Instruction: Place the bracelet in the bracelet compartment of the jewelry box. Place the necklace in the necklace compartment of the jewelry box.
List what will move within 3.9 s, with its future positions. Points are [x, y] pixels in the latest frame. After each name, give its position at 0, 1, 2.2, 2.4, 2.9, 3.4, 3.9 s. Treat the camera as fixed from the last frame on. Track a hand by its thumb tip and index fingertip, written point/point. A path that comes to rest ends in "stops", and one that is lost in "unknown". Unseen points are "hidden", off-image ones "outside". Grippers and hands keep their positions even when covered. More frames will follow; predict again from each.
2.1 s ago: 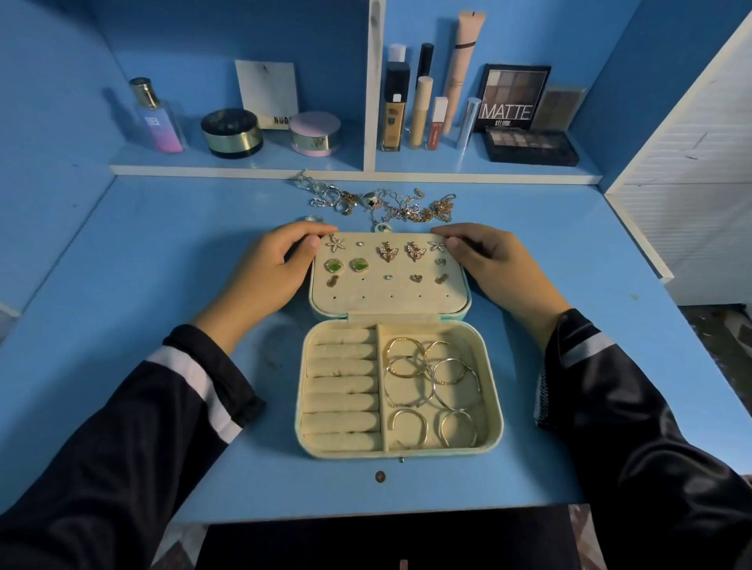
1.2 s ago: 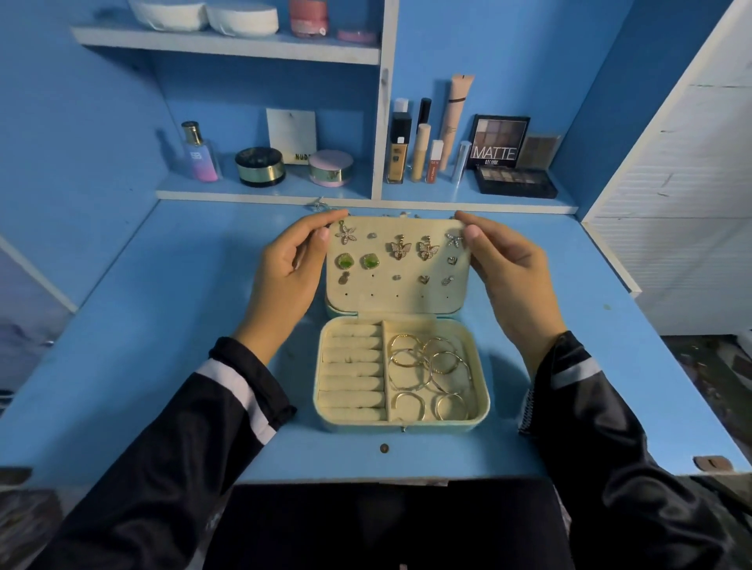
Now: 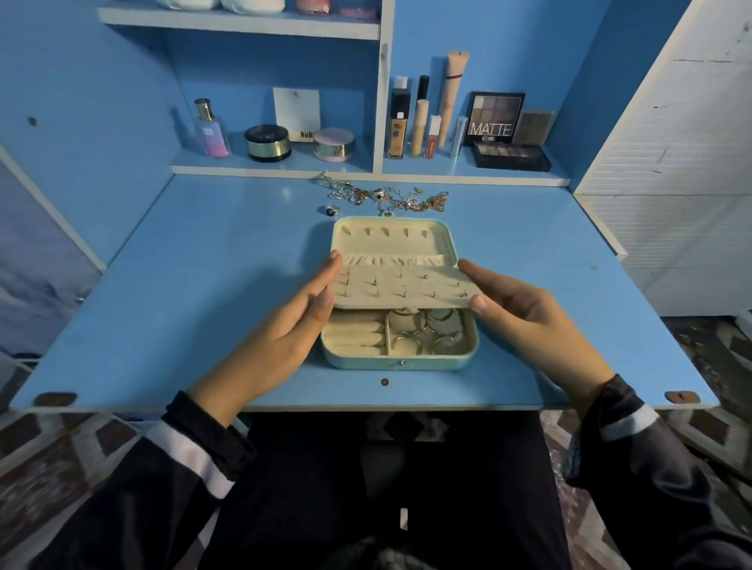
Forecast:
rose-gold jeweled chain: [412, 206] [412, 206] [412, 206] [412, 206] [413, 202] [422, 170] [413, 168]
left hand: [330, 296]/[343, 258] [326, 229]/[342, 217] [342, 189]/[350, 175] [343, 191]/[350, 175] [343, 189]/[352, 175] [394, 178]/[399, 165] [408, 170]/[409, 163]
right hand: [467, 298]/[455, 268] [480, 239]/[474, 233] [443, 195]/[438, 198] [431, 201]/[427, 198] [430, 196]/[424, 199] [429, 155]/[427, 161] [417, 144]/[414, 151]

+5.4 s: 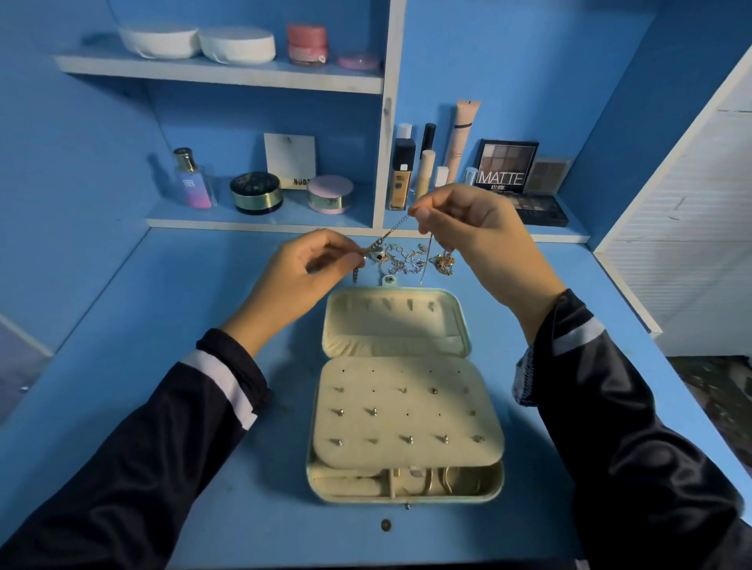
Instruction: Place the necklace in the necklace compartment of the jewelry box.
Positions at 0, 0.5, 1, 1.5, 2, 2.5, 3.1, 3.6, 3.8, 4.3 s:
rose-gold jeweled chain: [389, 235] [409, 270] [403, 288] [411, 307] [433, 298] [436, 296] [437, 301] [439, 305] [439, 307] [443, 310]
left hand: [356, 260]/[361, 255] [395, 253]/[402, 246] [402, 250]/[408, 244] [395, 290]/[400, 292] [412, 296]/[411, 298] [416, 285]/[417, 287] [418, 292]/[425, 290] [421, 299]/[430, 297] stops
right hand: [420, 212]/[414, 215] [403, 215]/[399, 216] [425, 246]/[419, 244] [452, 306]/[449, 304] [452, 296]/[451, 300] [458, 291]/[455, 293] [458, 300]/[453, 299] [457, 299]/[443, 300] [461, 300]/[441, 302] [464, 299]/[440, 302]

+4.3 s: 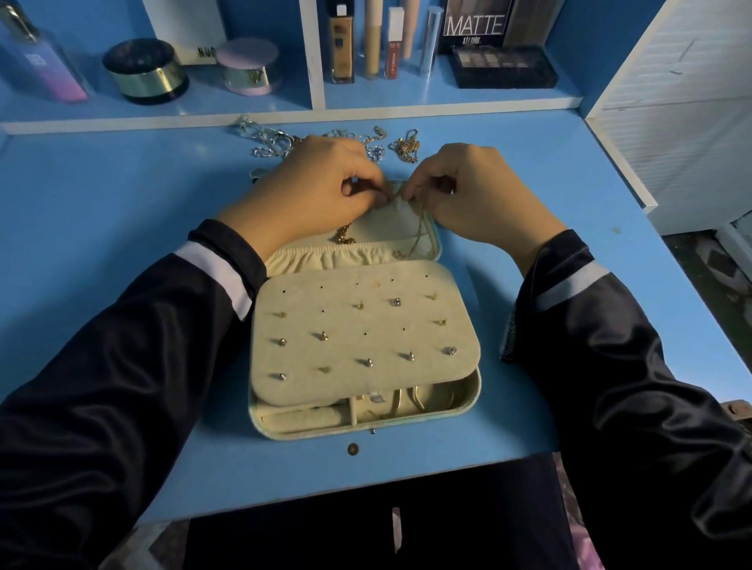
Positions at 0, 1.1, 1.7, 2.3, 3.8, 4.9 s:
rose-gold jeweled chain: [408, 206] [410, 210] [383, 211] [374, 214] [387, 225] [397, 218]
left hand: [384, 192]/[390, 188] [378, 196]/[380, 196] [350, 211]/[364, 203] [349, 239]/[359, 235] [373, 231]/[377, 224] [387, 233]/[395, 230]
right hand: [432, 189]/[404, 196] [436, 187]/[409, 196] [416, 218]/[413, 212] [404, 248]/[398, 249] [406, 222]/[399, 219] [418, 226]/[407, 233]

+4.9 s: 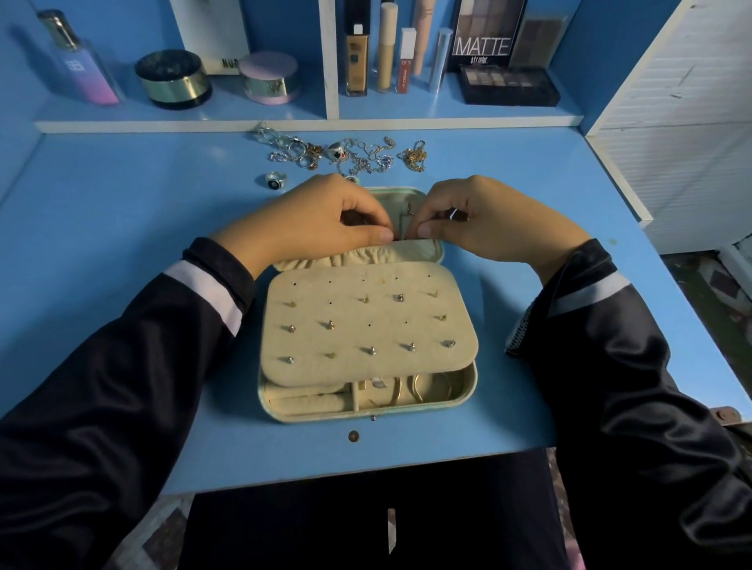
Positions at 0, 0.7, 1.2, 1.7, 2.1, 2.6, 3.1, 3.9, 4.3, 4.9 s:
dark beaded chain: [412, 153] [412, 153] [412, 153] [412, 153] [412, 153] [412, 153] [415, 150] [410, 104] [400, 98] [381, 205]
left hand: [393, 236]/[401, 232] [391, 239]/[394, 240] [392, 238]/[398, 236] [394, 238]/[401, 234] [386, 153]/[396, 151] [387, 150]/[396, 142] [387, 148]/[395, 139] [412, 95]/[408, 91] [398, 58]/[397, 50] [374, 132]/[375, 124]
right hand: [423, 230]/[412, 237] [416, 229]/[409, 235] [420, 230]/[412, 238] [419, 230]/[412, 230] [440, 158]/[436, 155] [425, 137]/[422, 137] [437, 138]/[427, 138] [423, 56]/[418, 53] [431, 34]/[430, 35] [413, 132]/[414, 129]

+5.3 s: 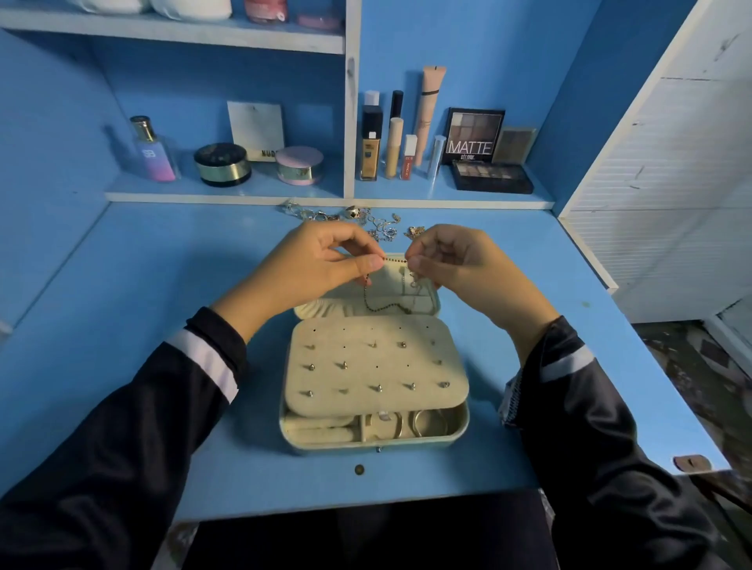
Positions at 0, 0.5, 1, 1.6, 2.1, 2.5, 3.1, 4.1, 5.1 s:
dark beaded chain: [385, 294] [384, 290] [384, 292] [384, 294] [385, 294] [384, 293] [386, 291] [381, 276] [379, 287]
left hand: [379, 262]/[380, 259] [370, 262]/[373, 259] [373, 259]/[377, 257] [375, 260]/[380, 255] [375, 266]/[374, 264] [368, 279]/[374, 272] [368, 287]/[374, 278] [388, 281]/[398, 267] [363, 286]/[369, 279]
right hand: [410, 261]/[410, 261] [410, 259]/[400, 262] [412, 261]/[402, 262] [410, 262]/[395, 263] [413, 270]/[400, 273] [411, 277]/[402, 273] [407, 306]/[400, 299] [396, 253]/[393, 243] [396, 286]/[391, 281]

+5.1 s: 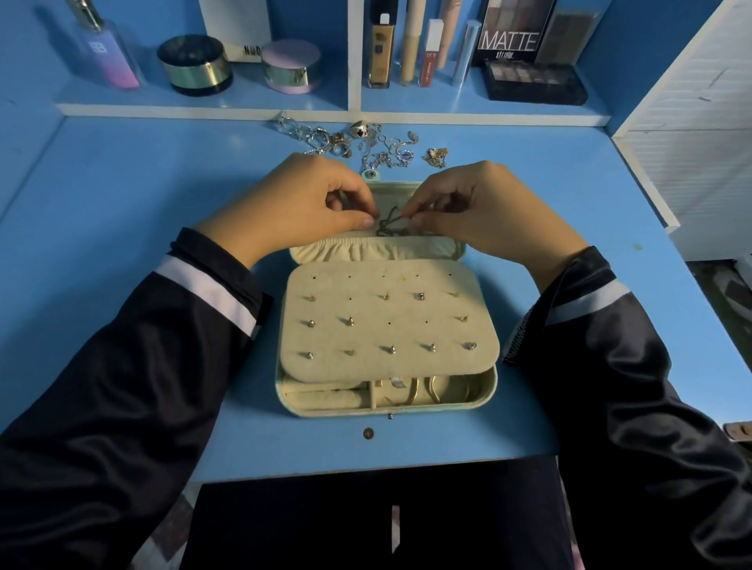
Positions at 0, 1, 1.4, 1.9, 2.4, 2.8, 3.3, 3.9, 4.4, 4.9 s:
thin silver pendant necklace: [402, 141] [402, 141] [402, 141] [402, 141] [402, 141] [402, 141] [402, 141] [403, 140] [403, 114] [388, 101]
left hand: [372, 222]/[379, 214] [381, 229]/[385, 230] [384, 233]/[389, 234] [385, 231]/[382, 239] [384, 232]/[381, 238] [383, 202]/[391, 198] [389, 137]/[396, 139] [384, 141]/[390, 138] [397, 113]/[396, 105] [385, 94]/[385, 95]
right hand: [412, 223]/[406, 217] [413, 228]/[402, 234] [410, 225]/[395, 229] [417, 229]/[407, 240] [419, 228]/[412, 240] [430, 176]/[423, 171] [440, 136]/[436, 136] [423, 139]/[416, 141] [414, 93]/[412, 96] [416, 60]/[409, 61]

